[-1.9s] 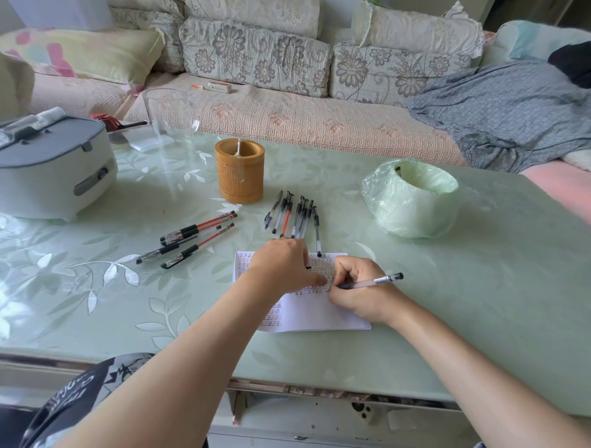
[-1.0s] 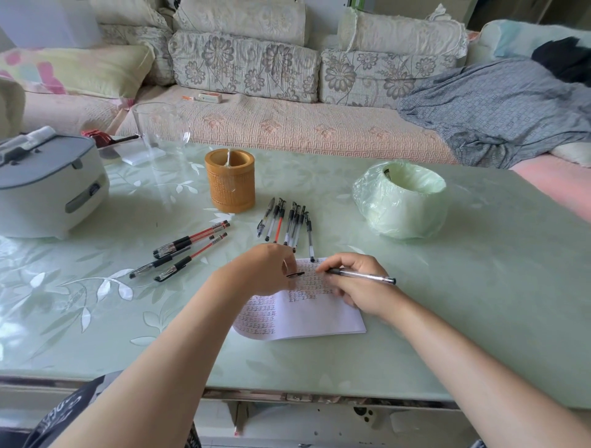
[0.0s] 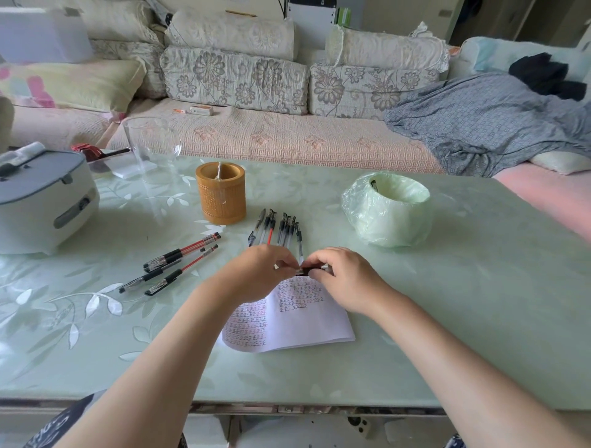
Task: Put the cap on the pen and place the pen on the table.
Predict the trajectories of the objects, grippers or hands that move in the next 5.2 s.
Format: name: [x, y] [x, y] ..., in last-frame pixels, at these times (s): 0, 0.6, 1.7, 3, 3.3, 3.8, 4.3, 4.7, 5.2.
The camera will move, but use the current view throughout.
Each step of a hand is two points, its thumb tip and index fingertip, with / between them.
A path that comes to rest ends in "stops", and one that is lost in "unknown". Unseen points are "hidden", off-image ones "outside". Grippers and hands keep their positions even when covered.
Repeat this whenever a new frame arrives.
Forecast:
black gel pen: [321, 269] [350, 282] [386, 150] hidden hidden hidden hidden hidden hidden
red gel pen: [181, 271] [181, 271] [181, 271] [181, 271] [176, 273] [236, 248] [299, 264] [314, 265] [327, 270]
left hand: [293, 268]/[297, 270] [330, 283]/[317, 295] [308, 242]/[303, 223] [184, 265]/[173, 259] [170, 283]/[161, 273] [215, 253]/[216, 246] [282, 262]/[286, 256] [295, 263]/[296, 259] [299, 265]/[299, 261]
right hand: [310, 270]/[302, 268] [303, 288]/[341, 298] [385, 138]/[385, 135] [206, 248]/[190, 252] [191, 261]/[187, 262] [252, 247]/[243, 243] [303, 261]/[301, 263] [307, 262]/[304, 268] [311, 265]/[306, 262]

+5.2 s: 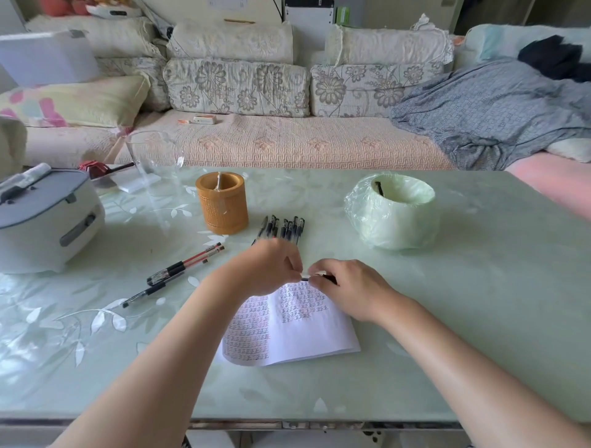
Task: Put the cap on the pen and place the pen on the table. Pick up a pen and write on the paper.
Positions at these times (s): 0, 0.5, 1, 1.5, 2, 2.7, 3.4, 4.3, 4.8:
red gel pen: [329, 278] [336, 295] [354, 295] [355, 299] [353, 306] [355, 304] [355, 305] [357, 284] [335, 275]
left hand: [299, 275]/[300, 270] [281, 285]/[281, 286] [308, 298]/[294, 284] [314, 303]/[291, 288] [315, 304]/[292, 285] [315, 304]/[292, 286] [315, 304]/[291, 286] [291, 298]/[290, 290] [290, 278]/[293, 269]
right hand: [312, 274]/[308, 270] [335, 289]/[312, 269] [323, 312]/[322, 305] [324, 312]/[330, 310] [324, 310]/[331, 309] [325, 315]/[331, 311] [324, 314]/[330, 312] [326, 285]/[313, 276] [331, 276]/[326, 257]

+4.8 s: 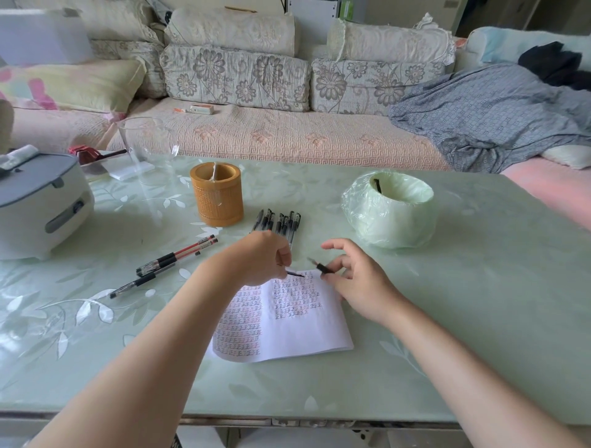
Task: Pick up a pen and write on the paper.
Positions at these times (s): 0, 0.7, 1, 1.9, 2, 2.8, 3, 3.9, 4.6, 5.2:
red gel pen: [331, 272] [324, 277] [341, 284] [293, 252] [288, 250] [293, 237] [288, 234] [295, 234] stops
red gel pen: [175, 255] [175, 255] [175, 255] [175, 255] [175, 255] [175, 255] [175, 248] [268, 254] [313, 286] [325, 280]
left hand: [284, 274]/[287, 264] [296, 280]/[299, 271] [318, 295]/[317, 298] [282, 230]/[263, 246] [274, 231]/[258, 241] [180, 243]/[190, 246] [185, 236]/[191, 236] [248, 255]/[249, 262] [280, 283]/[285, 275] [303, 275]/[302, 275]
right hand: [326, 273]/[322, 253] [322, 281]/[310, 276] [300, 300]/[340, 298] [312, 269]/[299, 263] [306, 262]/[292, 258] [295, 243]/[297, 247] [281, 234]/[285, 226] [302, 250]/[293, 250] [318, 284]/[314, 289] [309, 273]/[314, 285]

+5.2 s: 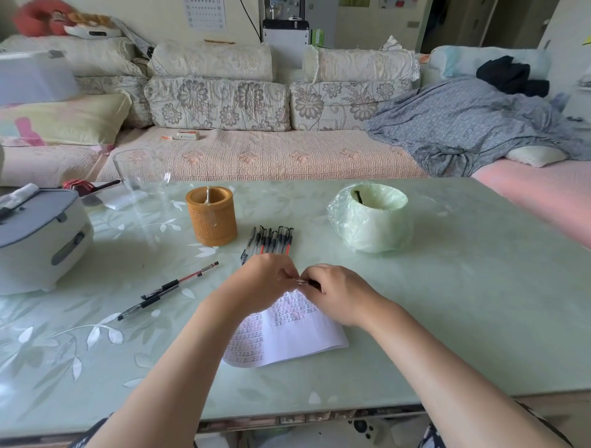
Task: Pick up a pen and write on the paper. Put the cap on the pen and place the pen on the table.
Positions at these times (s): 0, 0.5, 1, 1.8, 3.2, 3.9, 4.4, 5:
red gel pen: [317, 285] [330, 285] [334, 300] [342, 295] [343, 300] [343, 292] [343, 298] [344, 299]
left hand: [297, 283]/[296, 283] [293, 284]/[292, 286] [286, 293]/[280, 286] [310, 303]/[288, 285] stops
right hand: [302, 280]/[308, 291] [300, 283]/[297, 280] [324, 282]/[300, 272] [312, 309]/[319, 308] [317, 315]/[324, 311] [312, 309]/[321, 305] [314, 313]/[323, 310] [316, 315]/[325, 312]

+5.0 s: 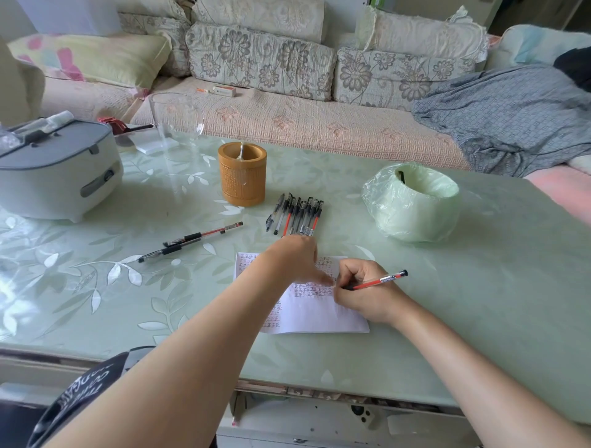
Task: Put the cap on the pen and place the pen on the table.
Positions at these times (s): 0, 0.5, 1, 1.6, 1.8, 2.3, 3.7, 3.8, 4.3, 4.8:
red gel pen: [376, 282] [375, 284] [373, 283] [361, 271] [360, 277] [351, 264] [363, 271] [345, 258] [324, 229] [322, 222]
left hand: [332, 282]/[311, 260] [333, 281]/[310, 261] [334, 281]/[312, 259] [307, 277]/[306, 269] [308, 265]/[311, 264] [316, 261]/[318, 257] [346, 274]/[337, 278] [328, 253]/[326, 261] [265, 211]/[266, 203] [207, 233]/[215, 227]
right hand: [339, 294]/[348, 292] [339, 294]/[347, 291] [340, 295]/[347, 291] [350, 259]/[334, 245] [355, 251]/[344, 238] [344, 267]/[334, 263] [323, 277]/[348, 278] [331, 268]/[337, 252] [342, 243]/[328, 238] [327, 240]/[332, 240]

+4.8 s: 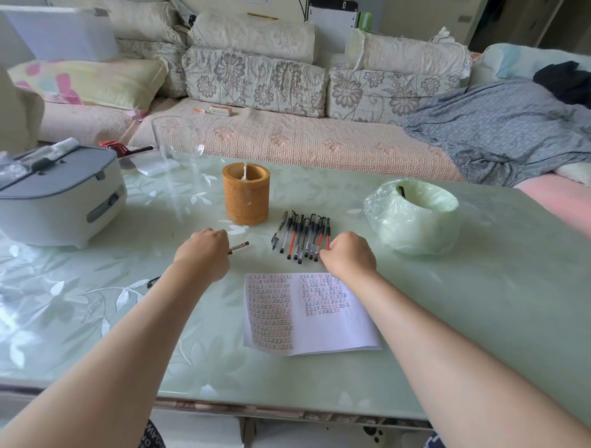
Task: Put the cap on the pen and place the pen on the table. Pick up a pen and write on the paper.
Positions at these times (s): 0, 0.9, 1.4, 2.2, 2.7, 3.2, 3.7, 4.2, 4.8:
black gel pen: [189, 262] [286, 250] [330, 271] [379, 291] [373, 286] [371, 285] [380, 275] [390, 297] [388, 302]
left hand: [214, 254]/[221, 247] [287, 248]/[285, 241] [310, 272]/[310, 270] [337, 280]/[339, 280] [326, 275]/[326, 273] [300, 281]/[298, 283] [337, 292]/[315, 286] [342, 298]/[319, 284] [342, 300]/[321, 284]
right hand: [333, 257]/[339, 257] [291, 251]/[290, 260] [329, 274]/[322, 259] [345, 279]/[345, 287] [337, 278]/[333, 268] [366, 282]/[345, 253] [347, 294]/[346, 295] [350, 308]/[360, 308] [353, 311]/[360, 310]

